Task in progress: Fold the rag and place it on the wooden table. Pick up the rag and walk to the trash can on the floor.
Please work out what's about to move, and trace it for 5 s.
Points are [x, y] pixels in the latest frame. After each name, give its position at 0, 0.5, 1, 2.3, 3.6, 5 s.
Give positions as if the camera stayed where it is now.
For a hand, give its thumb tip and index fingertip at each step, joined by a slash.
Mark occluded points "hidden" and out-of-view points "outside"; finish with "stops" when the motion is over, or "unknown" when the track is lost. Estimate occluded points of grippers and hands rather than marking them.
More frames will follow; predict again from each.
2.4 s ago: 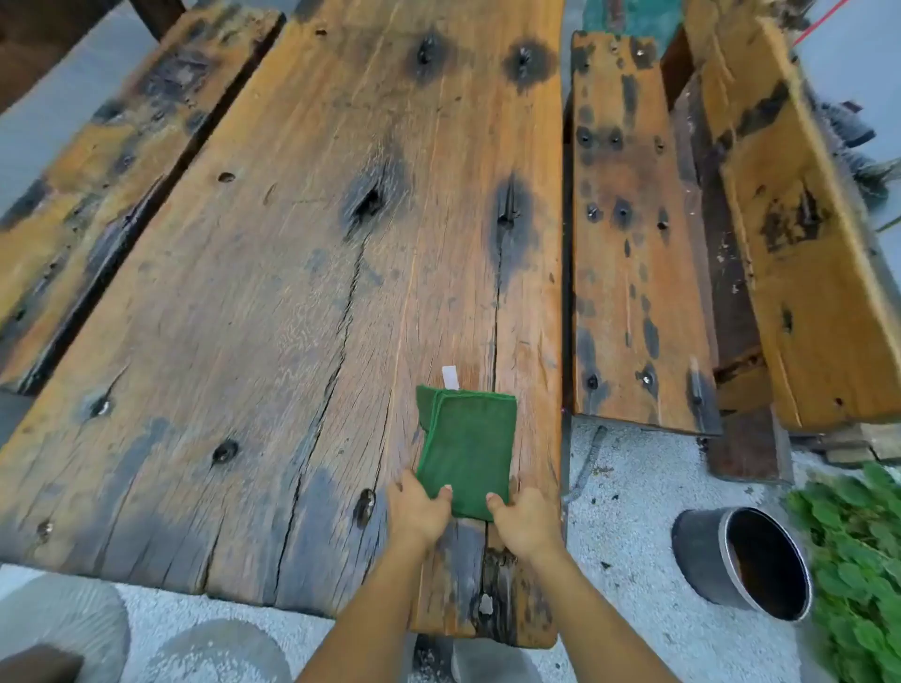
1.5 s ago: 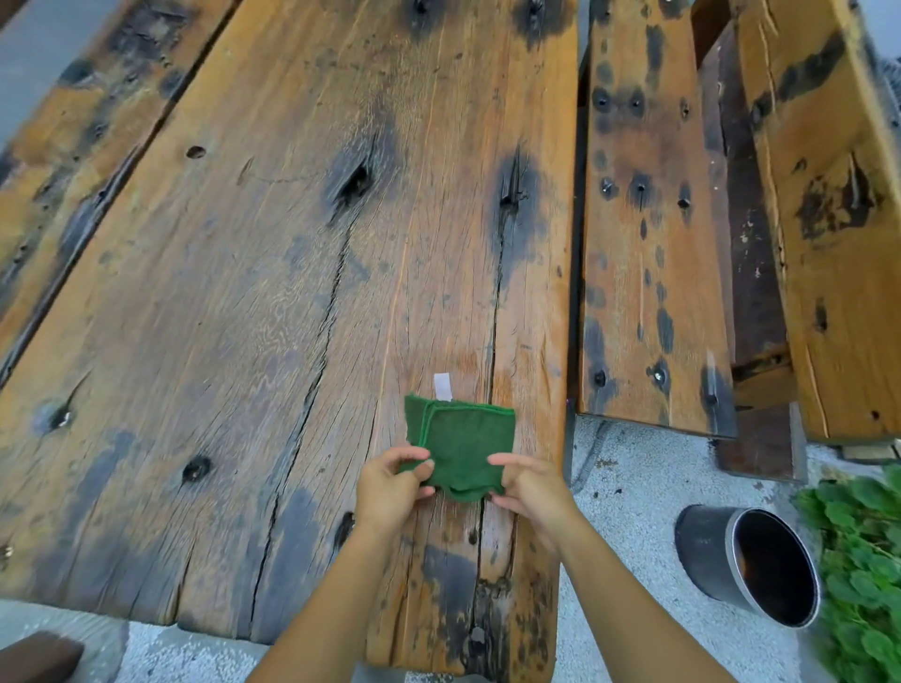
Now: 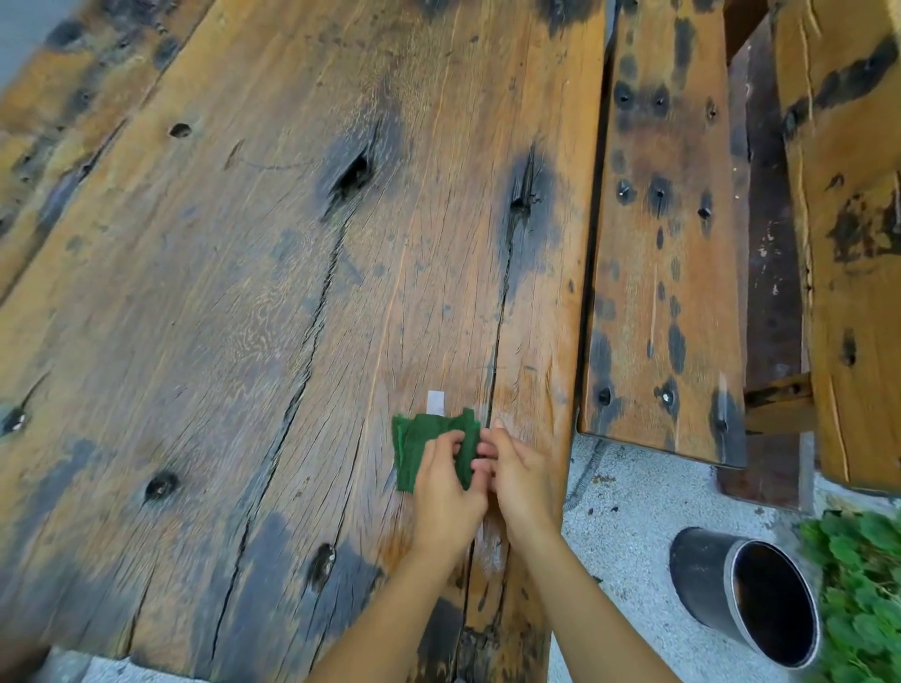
green rag: [431, 444] [428, 453] [415, 426] [635, 625] outside outside
left hand: [482, 465]/[467, 436] [410, 466]/[403, 443] [419, 474]/[426, 428] [618, 652]/[615, 583] outside [752, 594]/[753, 602]
right hand: [492, 423]/[471, 432] [466, 437]/[454, 423] [428, 488]/[426, 431] [665, 659]/[650, 612] outside outside

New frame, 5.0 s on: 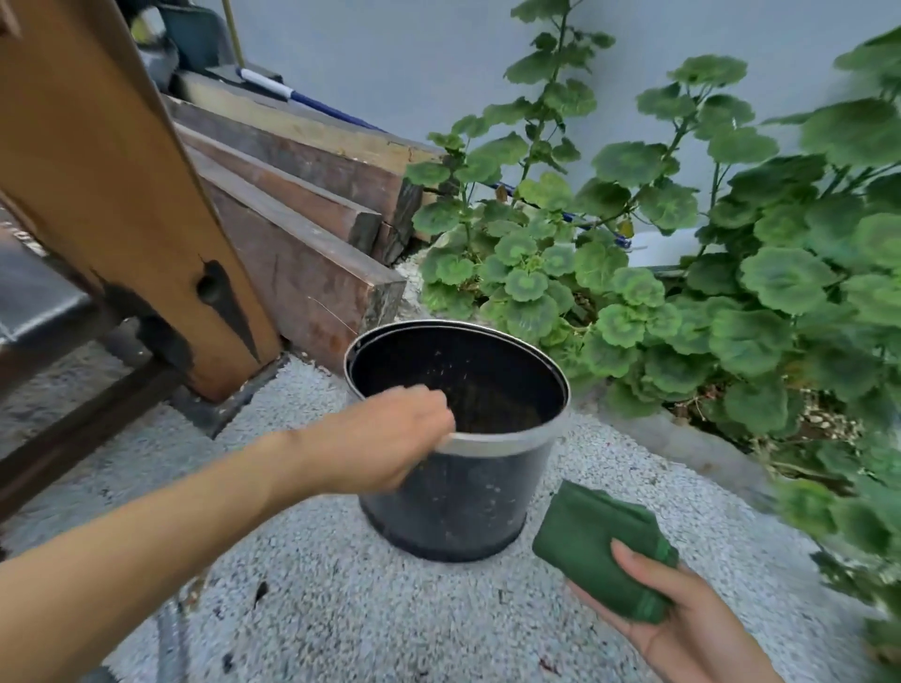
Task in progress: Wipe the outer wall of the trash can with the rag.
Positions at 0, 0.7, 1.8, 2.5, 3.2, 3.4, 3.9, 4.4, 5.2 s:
green rag: [602, 546] [505, 382] [484, 523] [440, 405] [417, 360] [411, 429] [431, 466] [409, 538] [428, 423]
black trash can with silver rim: [453, 439] [401, 478] [391, 474] [392, 484] [390, 479] [388, 478] [382, 477] [381, 469] [378, 504]
left hand: [415, 436]/[428, 443] [418, 359]/[396, 374] [398, 353]/[372, 368] [399, 359]/[372, 376] [397, 325]/[404, 357] [389, 316]/[398, 354] [374, 311]/[384, 356] [354, 303]/[377, 347] [322, 394]/[310, 427]
right hand: [606, 558]/[587, 509] [514, 416]/[503, 354] [500, 554]/[467, 502] [469, 440]/[428, 379] [445, 394]/[414, 335] [442, 464]/[401, 410] [455, 496]/[409, 440] [440, 575]/[395, 520] [434, 424]/[429, 416]

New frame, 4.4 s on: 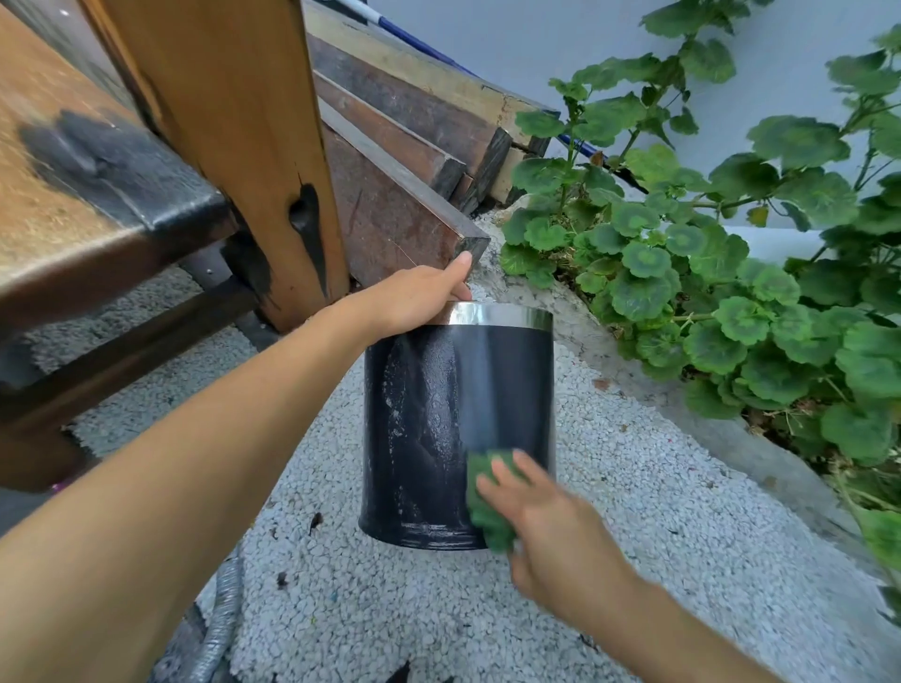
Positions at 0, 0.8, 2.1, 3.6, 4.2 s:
green rag: [490, 499] [536, 388] [589, 336] [543, 561] [458, 436]
black trash can with silver rim: [458, 425] [460, 460] [505, 445] [480, 436] [467, 441]
left hand: [472, 249]/[476, 301] [429, 340]/[413, 371] [507, 275]/[482, 316] [460, 231]/[476, 315] [426, 222]/[473, 296]
right hand: [520, 540]/[477, 478] [542, 390]/[538, 381] [588, 359]/[569, 318] [573, 599]/[512, 538] [486, 475]/[453, 429]

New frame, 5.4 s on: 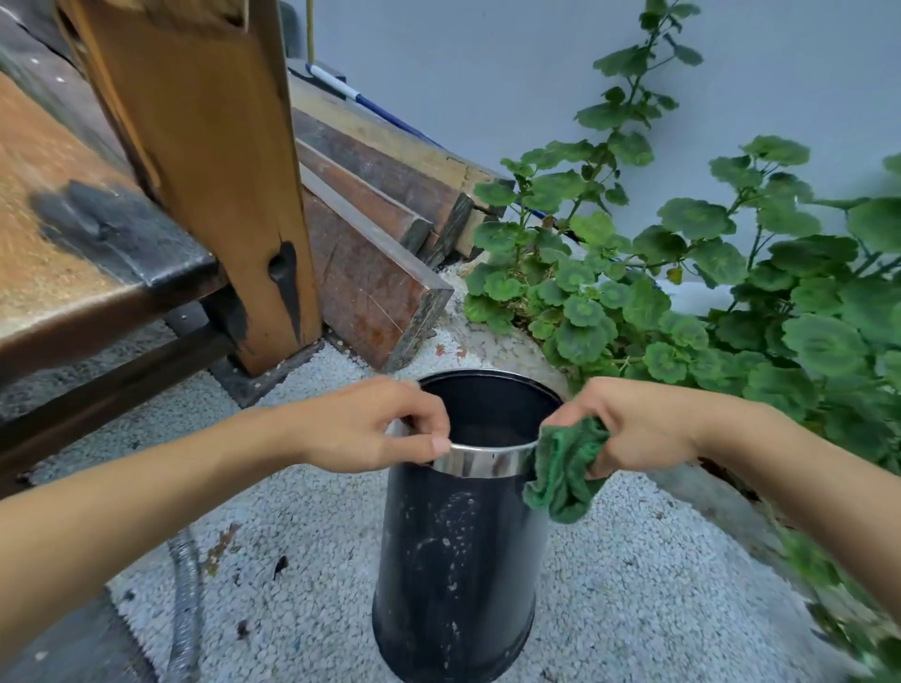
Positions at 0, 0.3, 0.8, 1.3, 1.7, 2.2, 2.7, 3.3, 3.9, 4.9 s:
green rag: [566, 469] [614, 399] [560, 372] [517, 608] [581, 377] [508, 592] [543, 362] [468, 602] [525, 372] [465, 579]
black trash can with silver rim: [465, 524] [468, 516] [474, 487] [469, 468] [475, 471] [474, 466] [476, 479] [480, 468] [474, 491] [480, 476]
left hand: [448, 437]/[432, 452] [508, 395]/[495, 414] [517, 357]/[499, 374] [502, 346]/[476, 362] [516, 347]/[489, 361] [513, 349]/[508, 362] [510, 348]/[515, 358] [522, 297]/[528, 350] [517, 276]/[533, 344] [513, 290]/[531, 356]
right hand: [584, 471]/[547, 474] [610, 418]/[601, 392] [555, 403]/[566, 362] [530, 615]/[514, 569] [570, 405]/[577, 372] [534, 596]/[505, 564] [568, 395]/[561, 353] [463, 636]/[475, 582] [511, 392]/[533, 358] [461, 607]/[463, 566]

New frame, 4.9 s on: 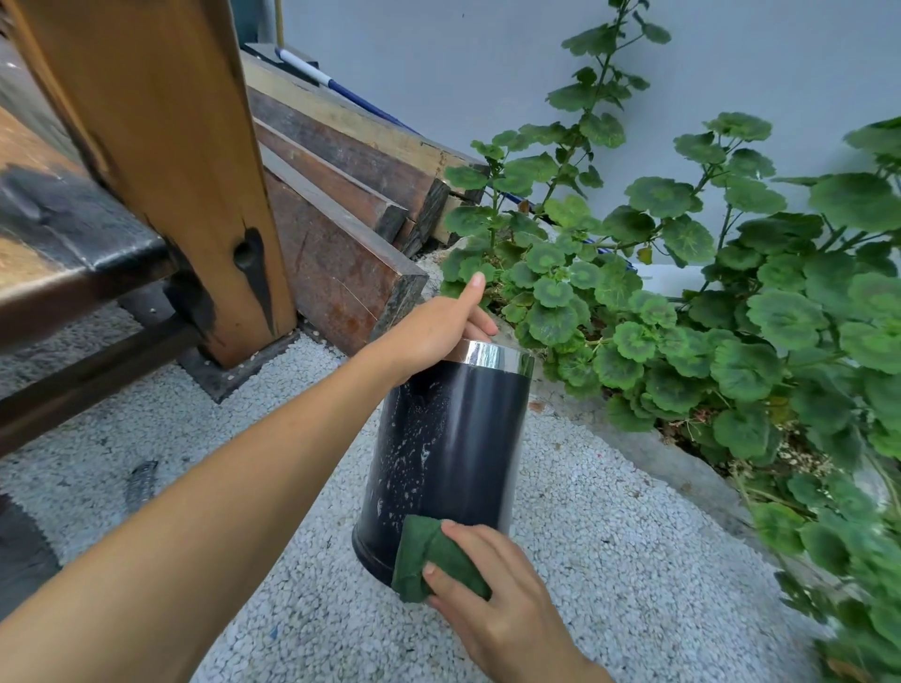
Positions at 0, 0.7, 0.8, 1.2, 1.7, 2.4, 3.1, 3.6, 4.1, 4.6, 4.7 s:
green rag: [434, 559] [441, 430] [438, 433] [436, 449] [453, 375] [473, 507] [514, 524] [573, 420] [508, 541] [507, 580] [515, 538]
black trash can with silver rim: [449, 458] [438, 473] [436, 473] [437, 469] [436, 476] [458, 482] [498, 467] [509, 471] [511, 464] [510, 472] [510, 475]
left hand: [478, 270]/[499, 337] [459, 260]/[495, 331] [461, 260]/[495, 329] [474, 279]/[493, 336] [442, 264]/[469, 322] [469, 335]/[438, 380] [533, 341]/[496, 356] [534, 331]/[519, 368] [532, 322]/[533, 367] [512, 350]/[504, 389] [510, 350]/[496, 383]
right hand: [430, 587]/[433, 547] [443, 406]/[452, 412] [428, 411]/[447, 414] [424, 440]/[452, 409] [444, 355]/[471, 339] [463, 498]/[486, 483] [499, 530]/[521, 512] [566, 399]/[589, 394] [497, 528]/[515, 512] [497, 563]/[523, 551] [505, 527]/[528, 516]

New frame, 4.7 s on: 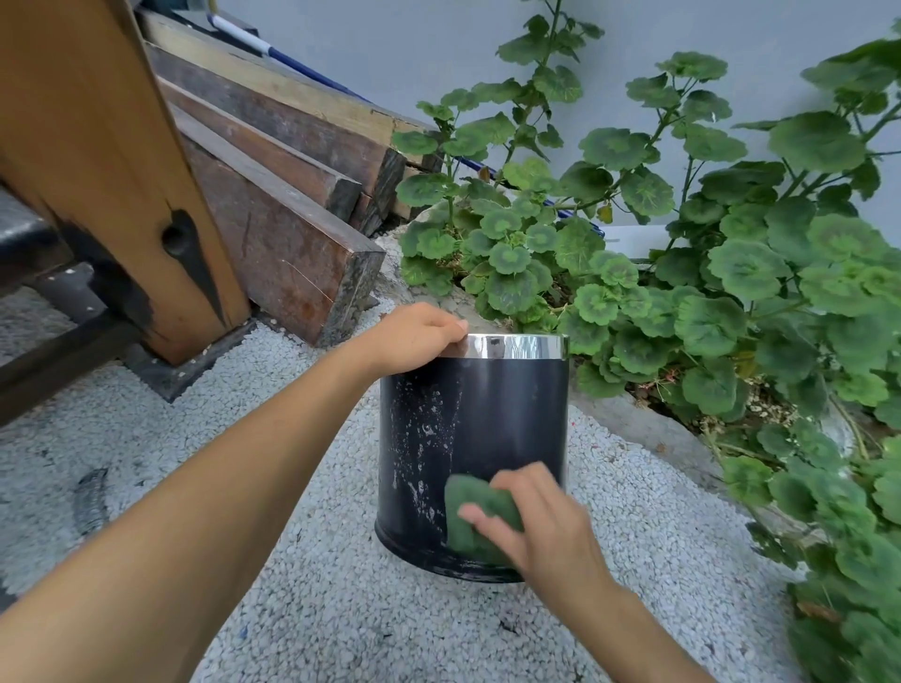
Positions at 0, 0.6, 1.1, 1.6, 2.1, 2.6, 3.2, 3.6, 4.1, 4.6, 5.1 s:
green rag: [479, 517] [454, 449] [451, 415] [421, 564] [490, 481] [591, 473] [577, 486] [565, 446] [454, 386] [460, 482] [472, 394]
black trash can with silver rim: [473, 452] [467, 458] [464, 464] [464, 456] [459, 480] [437, 476] [434, 492] [435, 476] [418, 439] [410, 431] [415, 432]
left hand: [466, 322]/[455, 358] [452, 293]/[468, 342] [435, 274]/[468, 337] [425, 262]/[462, 333] [440, 325]/[441, 375] [451, 368]/[393, 383] [388, 352]/[375, 414] [407, 431]/[390, 452] [400, 318]/[376, 342] [381, 315]/[363, 338] [383, 317]/[360, 342]
right hand: [466, 506]/[492, 492] [438, 434]/[473, 418] [433, 394]/[468, 382] [414, 557]/[437, 542] [423, 442]/[458, 408] [531, 475]/[549, 439] [539, 471]/[545, 450] [528, 425]/[541, 408] [444, 359]/[471, 354] [450, 459]/[469, 451] [474, 371]/[490, 374]

